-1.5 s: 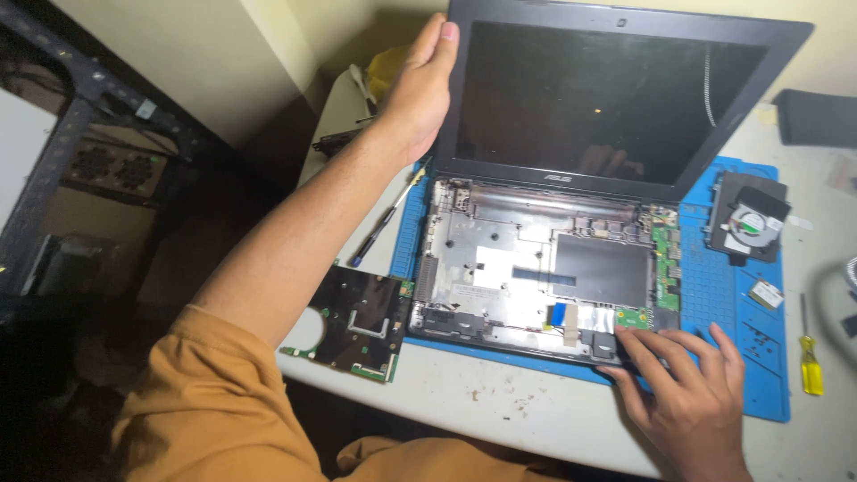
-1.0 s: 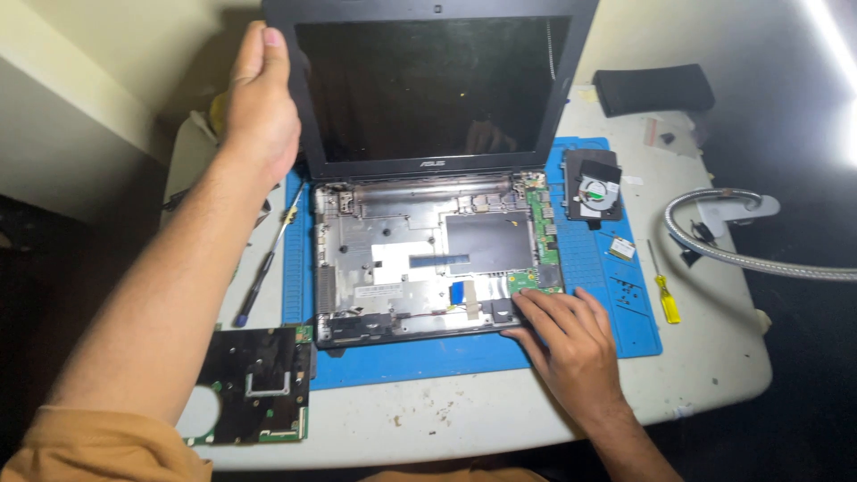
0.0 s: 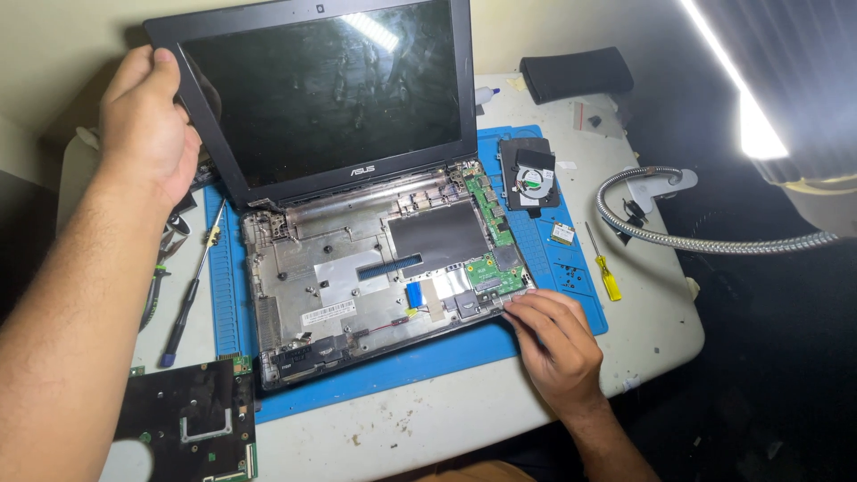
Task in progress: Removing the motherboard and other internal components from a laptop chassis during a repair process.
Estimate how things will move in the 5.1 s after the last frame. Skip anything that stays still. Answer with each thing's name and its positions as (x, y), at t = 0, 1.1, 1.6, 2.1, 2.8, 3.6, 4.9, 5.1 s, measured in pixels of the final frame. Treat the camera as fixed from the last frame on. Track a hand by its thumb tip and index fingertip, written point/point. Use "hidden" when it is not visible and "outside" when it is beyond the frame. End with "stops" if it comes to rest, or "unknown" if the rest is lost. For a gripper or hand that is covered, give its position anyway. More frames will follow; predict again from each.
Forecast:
green and black motherboard: (185, 422) (185, 422) (194, 432) outside (135, 441) (181, 441) (172, 455) (192, 448)
left hand: (168, 51)/(188, 59) (202, 452)/(194, 319) outside/(234, 365) outside outside/(103, 331) outside/(127, 345) outside/(205, 391) outside/(225, 388)
right hand: (506, 311)/(506, 304) (502, 310)/(513, 306) (503, 307)/(518, 308) (502, 301)/(520, 301) (518, 296)/(533, 280) (510, 314)/(523, 295) (505, 301)/(513, 304) (505, 304)/(511, 309)

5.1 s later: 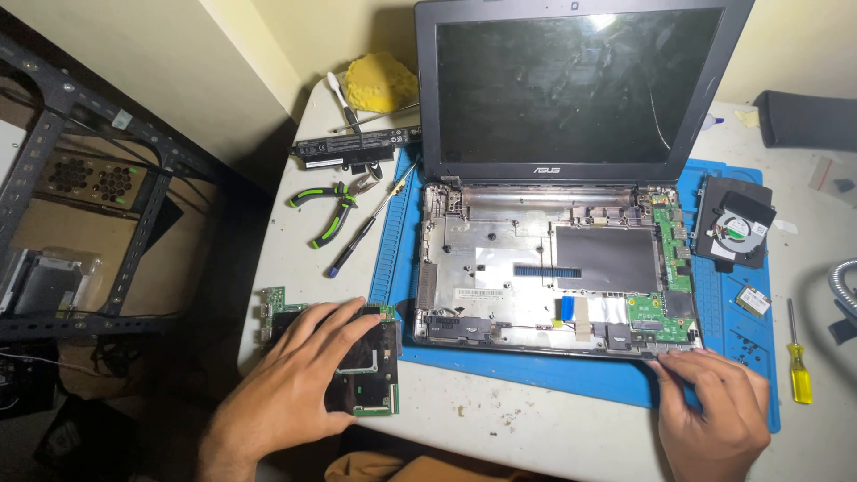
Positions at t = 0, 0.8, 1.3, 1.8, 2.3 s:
left hand: (343, 418)/(379, 319) (389, 316)/(387, 239) (396, 137)/(390, 126) (437, 81)/(432, 105) (337, 111)/(334, 129)
right hand: (658, 350)/(665, 359) (629, 368)/(642, 371) (624, 375)/(644, 374) (628, 376)/(656, 370) (639, 362)/(665, 358)

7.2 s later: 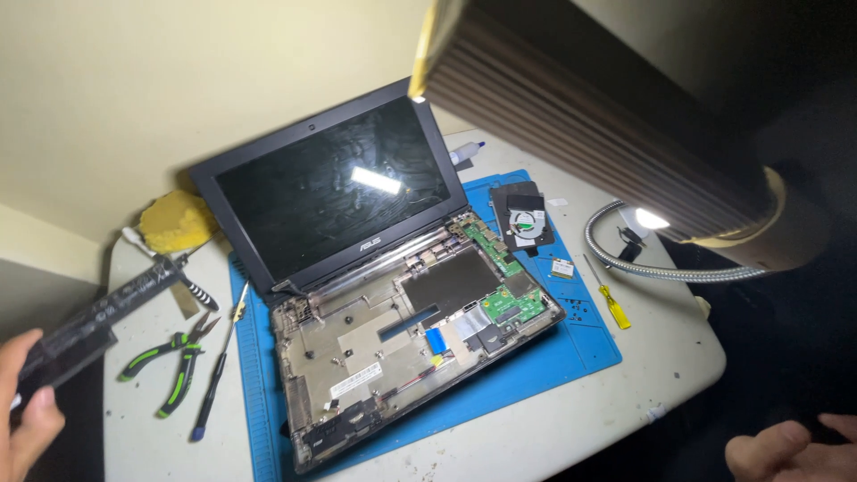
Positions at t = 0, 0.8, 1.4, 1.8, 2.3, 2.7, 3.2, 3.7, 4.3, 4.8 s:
opened ASUS laptop chassis with screen: (376, 265) (376, 265) (376, 265) (376, 265) (376, 265) (376, 265) (377, 266) (363, 284) (355, 297) (368, 297)
long black laptop battery: (91, 328) (614, 385) (610, 244) (592, 214) (589, 219) stops
left hand: (49, 402)/(40, 337) (462, 436)/(489, 396) (377, 458)/(364, 386) (351, 446)/(341, 382) (214, 335)/(194, 299) (227, 245)/(204, 230) (212, 237)/(219, 217) (199, 245)/(205, 227) (199, 251)/(193, 225) (189, 255)/(183, 230)
right hand: (800, 421)/(840, 441) (684, 436)/(673, 405) (648, 287)/(651, 284) (627, 259)/(624, 237) (610, 269)/(619, 240) (581, 335)/(576, 304) (540, 285)/(517, 277) (541, 415)/(495, 340) outside/(511, 376) (551, 469)/(541, 368)

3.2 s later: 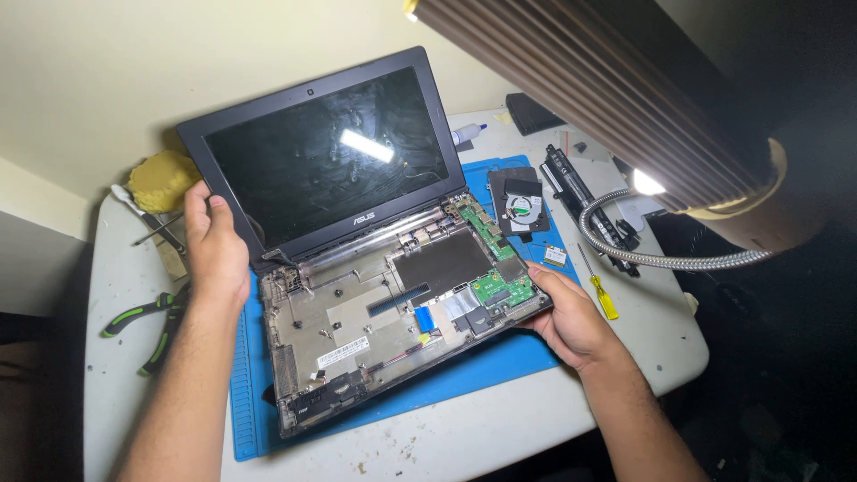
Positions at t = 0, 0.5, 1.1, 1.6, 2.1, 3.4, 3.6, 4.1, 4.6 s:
opened ASUS laptop chassis with screen: (371, 241) (353, 255) (345, 268) (359, 269) (372, 255) stops
left hand: (206, 200)/(214, 180) (191, 206)/(198, 189) (191, 213)/(186, 186) (180, 216)/(176, 190) (201, 192)/(195, 166) (222, 197)/(231, 176) (222, 196)/(228, 175) (230, 195)/(236, 178) (237, 205)/(230, 185)
right hand: (533, 269)/(511, 261) (518, 390)/(480, 317) (499, 470)/(496, 356) (529, 448)/(527, 352) (533, 364)/(512, 310) (528, 366)/(519, 306) (526, 368)/(520, 306) (524, 366)/(518, 305) (522, 348)/(516, 297)

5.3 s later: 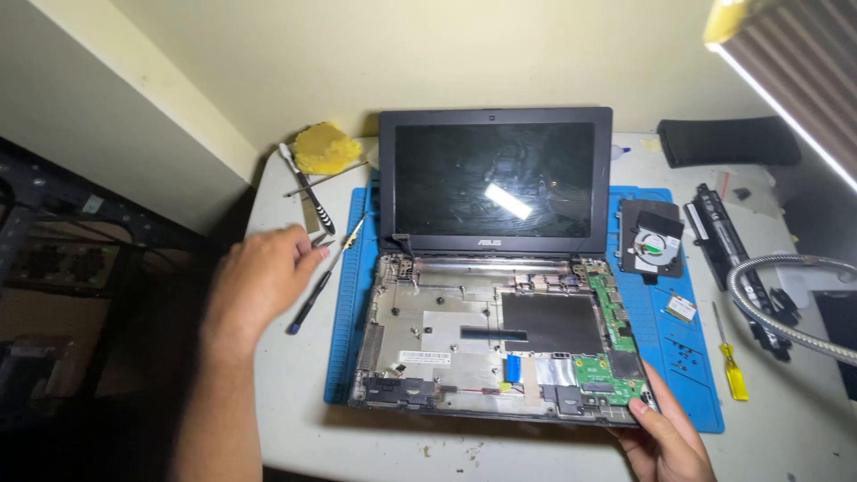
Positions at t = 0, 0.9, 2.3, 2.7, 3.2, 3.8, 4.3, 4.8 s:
black and white toothbrush: (307, 189) (291, 214) (579, 337) (611, 347) (630, 343) (581, 281) (568, 269) (567, 273)
left hand: (328, 251)/(304, 262) (303, 207)/(281, 184) (519, 339)/(501, 334) (556, 342)/(539, 338) (573, 318)/(562, 323) (530, 277)/(515, 276) (525, 280)/(512, 278) (520, 286)/(508, 284)
right hand: (631, 397)/(625, 353) (629, 400)/(634, 369) (606, 413)/(613, 368) (590, 412)/(612, 368) stops

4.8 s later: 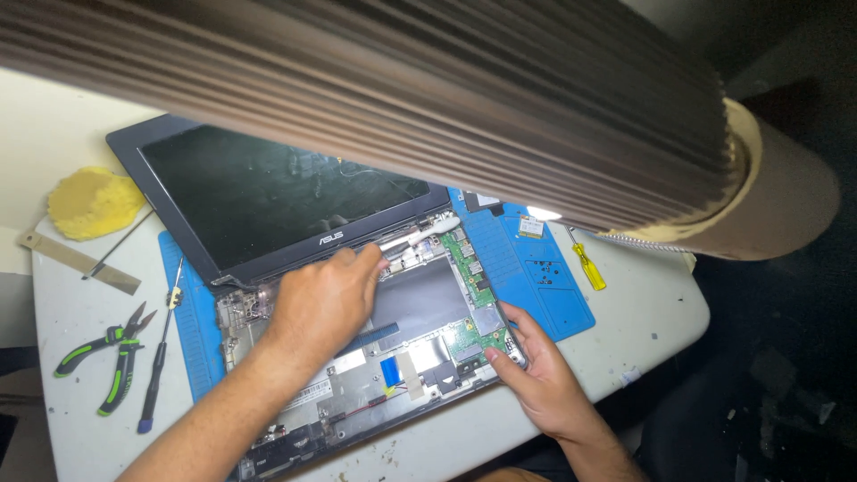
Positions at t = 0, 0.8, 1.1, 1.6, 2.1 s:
black and white toothbrush: (395, 245) (399, 250) (413, 292) (385, 310) (414, 346)
left hand: (380, 264)/(369, 265) (387, 268)/(376, 265) (382, 307)/(366, 310) (362, 320)/(347, 324) (390, 350)/(374, 351)

